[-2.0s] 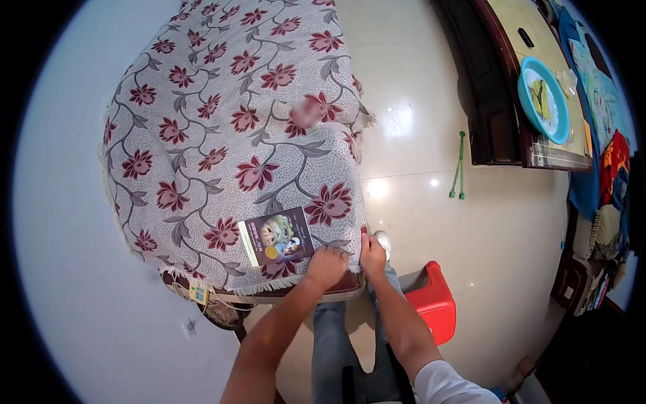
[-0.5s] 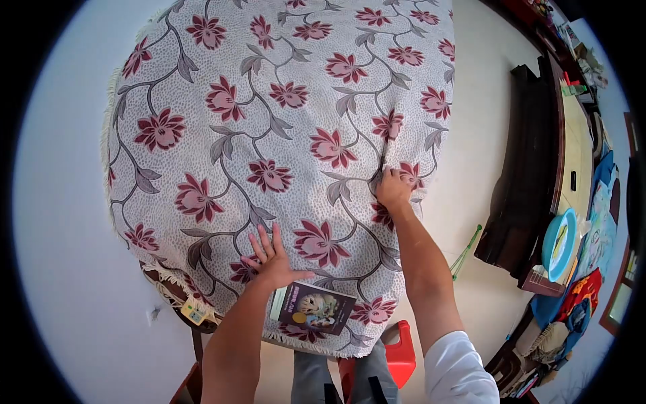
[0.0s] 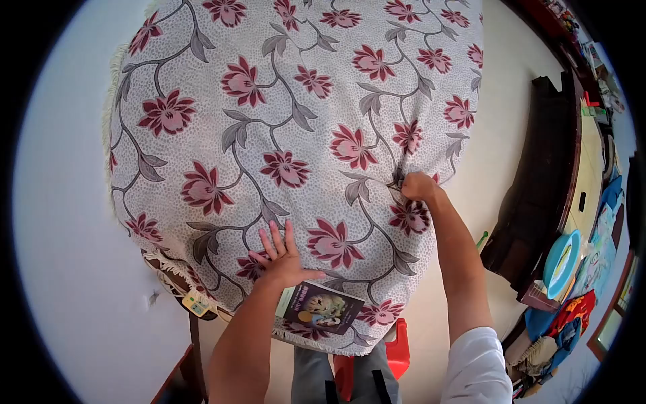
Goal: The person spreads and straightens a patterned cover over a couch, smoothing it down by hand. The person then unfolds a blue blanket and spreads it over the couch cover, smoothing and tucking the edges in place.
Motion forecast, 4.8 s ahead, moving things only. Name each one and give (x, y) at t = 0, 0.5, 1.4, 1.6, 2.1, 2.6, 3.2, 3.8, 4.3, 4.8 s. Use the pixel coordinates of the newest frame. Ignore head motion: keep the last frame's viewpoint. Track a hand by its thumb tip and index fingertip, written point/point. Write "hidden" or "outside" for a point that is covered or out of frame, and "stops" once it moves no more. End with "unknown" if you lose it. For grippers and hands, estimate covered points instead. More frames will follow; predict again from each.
floral patterned couch cover: (298, 131) (295, 132) (297, 117) (291, 112) (335, 63) stops
left hand: (322, 278)/(284, 222) (323, 278)/(284, 224) (321, 276)/(291, 225) (321, 276)/(294, 227) (322, 277)/(286, 225) (310, 282)/(269, 251) outside outside outside (536, 387)/(535, 383)
right hand: (405, 191)/(407, 191) (403, 189)/(405, 190) (269, 118)/(278, 121) (252, 125)/(255, 127) (279, 143)/(278, 139) (354, 333)/(356, 324) outside outside outside (528, 399)/(528, 394)

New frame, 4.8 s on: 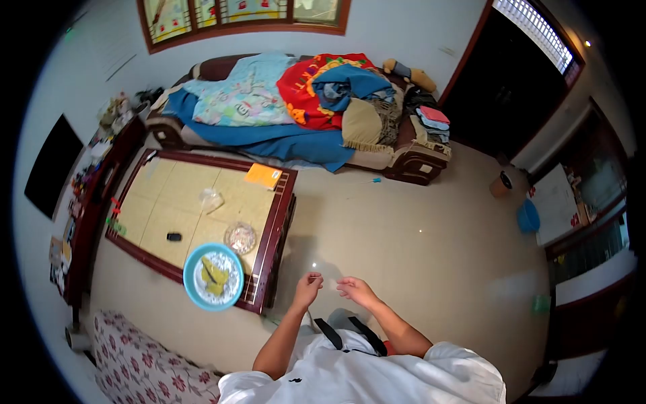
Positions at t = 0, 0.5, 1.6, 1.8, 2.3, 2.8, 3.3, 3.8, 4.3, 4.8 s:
blue blanket: (348, 86) (348, 86) (350, 91) (352, 90) (354, 93) (366, 121) (406, 190) (404, 270) (371, 320) (286, 352)
left hand: (321, 278)/(321, 276) (369, 189)/(366, 189) (351, 77)/(347, 85) (352, 74)/(351, 78) (368, 86)/(367, 89) (397, 80)/(386, 81) (497, 174)/(487, 167) (488, 285)/(486, 295) (435, 370)/(414, 372) outside
right hand: (340, 286)/(337, 283) (377, 195)/(374, 195) (386, 101)/(384, 103) (386, 100)/(384, 102) (389, 98)/(383, 108) (380, 106)/(371, 114) (386, 157)/(383, 173) (404, 240)/(402, 253) (366, 333)/(369, 338) (263, 359)/(270, 362)

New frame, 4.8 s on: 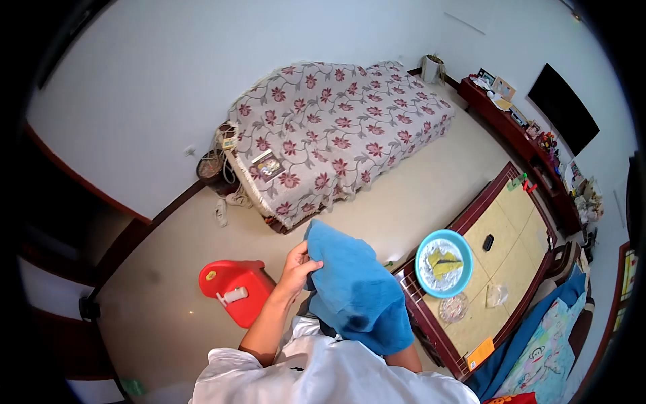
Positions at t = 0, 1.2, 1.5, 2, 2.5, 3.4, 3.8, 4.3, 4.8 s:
blue blanket: (355, 288) (399, 38) (392, 74) (398, 60) (415, 63) (451, 64) (451, 46) (434, 59) (463, 45)
left hand: (321, 262)/(325, 245) (354, 27)/(342, 25) (380, 85)/(371, 86) (416, 65)/(424, 76) (433, 77)/(437, 84) (471, 71)/(469, 68) (468, 76)/(453, 73) (449, 94)/(444, 92) (500, 65)/(492, 66)
right hand: (374, 273)/(363, 273) (435, 51)/(434, 48) (425, 77)/(425, 74) (427, 55)/(425, 53) (451, 65)/(440, 64) (456, 66)/(457, 67) (456, 31)/(457, 32) (442, 35)/(442, 37) (446, 36)/(441, 38)

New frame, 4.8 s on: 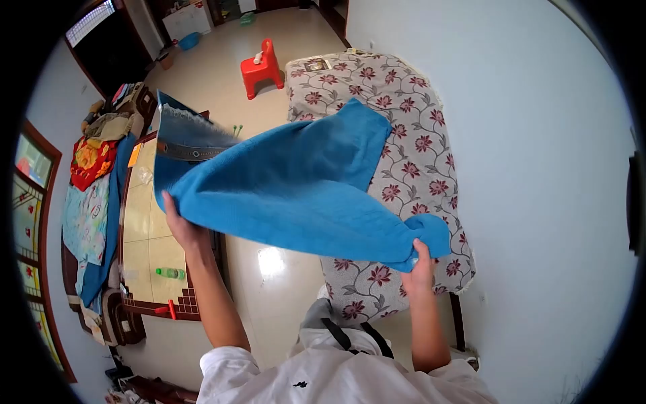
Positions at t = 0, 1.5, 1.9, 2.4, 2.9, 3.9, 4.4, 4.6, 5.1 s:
blue blanket: (303, 187) (422, 209) (381, 215) (383, 266) (439, 209) (398, 213) (393, 236) (398, 240) (380, 241)
left hand: (173, 194)/(193, 182) (275, 206)/(287, 205) (322, 328)/(317, 328) (345, 335)/(346, 340) (301, 184)/(314, 200) (346, 292)/(345, 302) (347, 310)/(348, 319) (356, 317)/(359, 327) (359, 325)/(358, 324)
right hand: (414, 240)/(414, 228) (503, 170)/(496, 169) (443, 301)/(444, 301) (436, 326)/(433, 325) (525, 176)/(519, 170) (454, 274)/(452, 276) (450, 296)/(451, 301) (456, 292)/(455, 296) (436, 308)/(433, 308)

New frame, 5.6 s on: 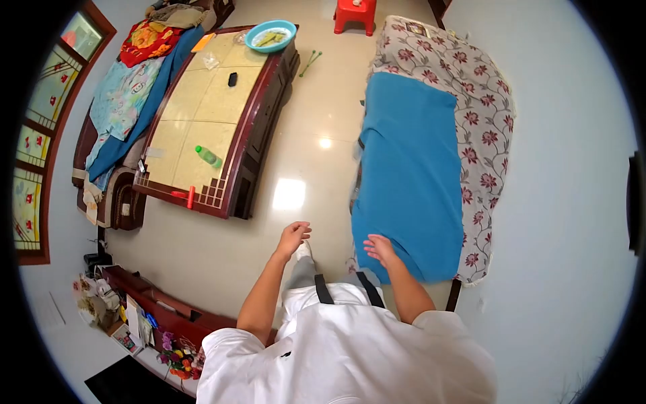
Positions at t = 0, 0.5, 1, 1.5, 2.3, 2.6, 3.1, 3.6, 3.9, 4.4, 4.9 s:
blue blanket: (409, 172) (409, 172) (409, 172) (409, 172) (409, 172) (409, 172) (400, 165) (407, 153) (420, 141) (414, 141) (413, 142)
left hand: (305, 224)/(309, 223) (316, 152)/(321, 154) (366, 65)/(368, 69) (401, 47)/(402, 51) (438, 51)/(448, 51) (436, 55)/(449, 56) stops
right hand: (371, 237)/(368, 236) (345, 172)/(342, 170) (376, 100)/(373, 101) (404, 80)/(402, 81) (420, 59)/(421, 62) (441, 73)/(442, 76) (441, 91)/(446, 97) (452, 85)/(450, 87) (461, 73)/(462, 76) (456, 76)/(456, 79) (449, 75)/(451, 79)

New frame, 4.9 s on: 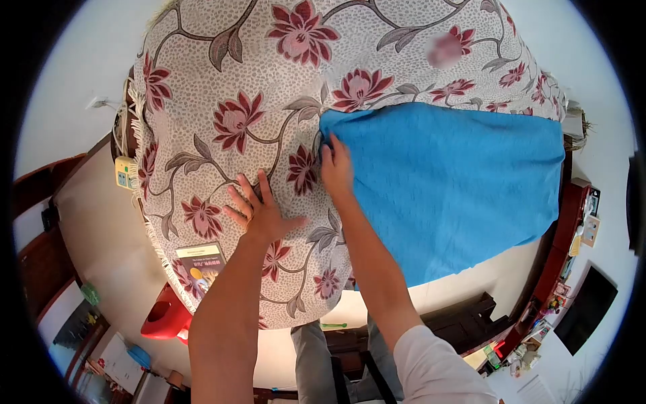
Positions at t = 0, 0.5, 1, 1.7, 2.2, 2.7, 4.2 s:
blue blanket: (444, 182) (438, 184) (434, 190) (429, 192) (428, 186) (438, 188) (436, 194)
left hand: (305, 224)/(257, 173) (306, 218)/(258, 172) (307, 218)/(258, 172) (307, 217)/(260, 172) (306, 216)/(258, 172) (305, 218)/(257, 172) (296, 213)/(259, 175)
right hand: (328, 152)/(334, 140) (352, 258)/(357, 252) (344, 267)/(347, 259) (346, 278)/(348, 281) (340, 274)/(348, 274) (345, 304)/(351, 298) (183, 9)/outside

